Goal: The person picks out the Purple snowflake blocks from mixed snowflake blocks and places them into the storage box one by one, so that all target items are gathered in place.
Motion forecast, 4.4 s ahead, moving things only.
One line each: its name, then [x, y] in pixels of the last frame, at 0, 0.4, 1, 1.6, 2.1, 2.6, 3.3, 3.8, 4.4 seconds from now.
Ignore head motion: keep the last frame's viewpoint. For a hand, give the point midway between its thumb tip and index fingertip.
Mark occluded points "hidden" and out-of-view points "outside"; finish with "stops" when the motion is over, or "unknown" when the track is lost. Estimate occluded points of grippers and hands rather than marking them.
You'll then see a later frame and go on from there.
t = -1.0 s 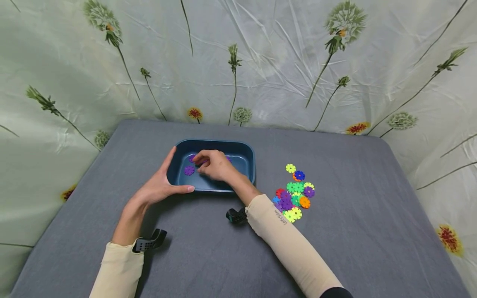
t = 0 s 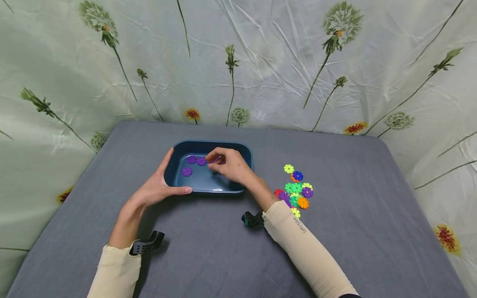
right hand: [204, 164] [207, 162] [215, 160] [225, 160] [233, 161] [244, 164] [254, 173] [261, 178] [268, 188]

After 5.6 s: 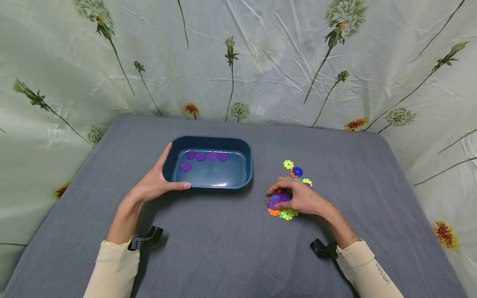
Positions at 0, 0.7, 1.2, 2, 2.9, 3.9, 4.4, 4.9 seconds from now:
purple snowflake block: [274, 202] [276, 195] [278, 191] [268, 170] [254, 161] [242, 157] [235, 156] [230, 154]
right hand: [268, 203] [273, 194] [275, 189] [267, 169] [253, 158] [240, 155] [235, 155] [228, 153]

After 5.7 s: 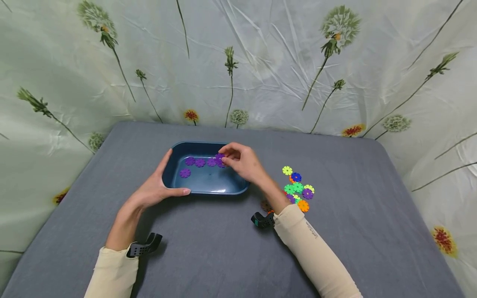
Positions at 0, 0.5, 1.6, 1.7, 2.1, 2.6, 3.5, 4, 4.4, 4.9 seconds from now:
purple snowflake block: [220, 159] [215, 160] [204, 169] [204, 169] [200, 171] [199, 172] stops
right hand: [218, 157] [213, 159] [202, 167] [201, 168] [197, 169] [197, 171] [200, 166] [206, 163] [215, 159] [222, 158]

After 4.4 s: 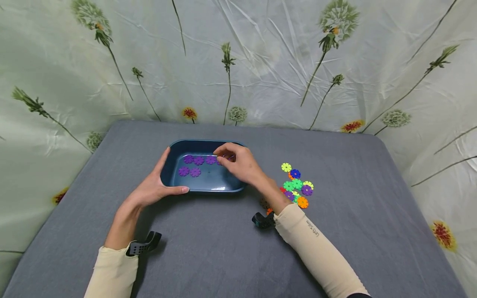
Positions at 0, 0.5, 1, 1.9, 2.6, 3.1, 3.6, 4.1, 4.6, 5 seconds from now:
purple snowflake block: [286, 204] [286, 204] [286, 204] [286, 204] [286, 204] [286, 204] [286, 204] [284, 202] [286, 194] [286, 195]
right hand: [213, 157] [220, 156] [225, 158] [246, 163] [265, 172] [277, 179] [280, 195] [282, 197] [284, 192] [285, 191]

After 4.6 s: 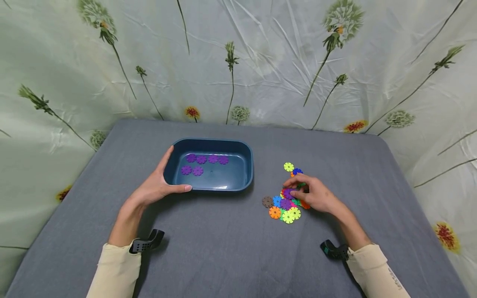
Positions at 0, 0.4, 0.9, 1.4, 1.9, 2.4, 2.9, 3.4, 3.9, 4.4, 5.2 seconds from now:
purple snowflake block: [288, 194] [289, 195] [287, 193] [286, 192] [279, 185] [268, 171] [253, 161] [242, 157] [232, 156] [224, 159] [217, 161]
right hand: [287, 192] [287, 190] [286, 194] [284, 192] [278, 186] [266, 171] [252, 160] [241, 157] [231, 156] [222, 158] [216, 160]

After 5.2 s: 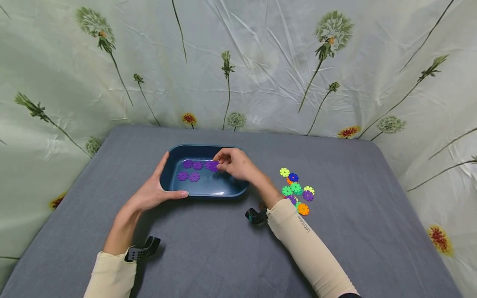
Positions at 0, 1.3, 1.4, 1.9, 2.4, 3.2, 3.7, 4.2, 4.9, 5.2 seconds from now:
purple snowflake block: [214, 166] [204, 178] stops
right hand: [212, 166] [203, 174] [203, 174] [204, 166] [208, 164] [223, 160] [235, 163] [250, 167] [271, 177] [278, 179]

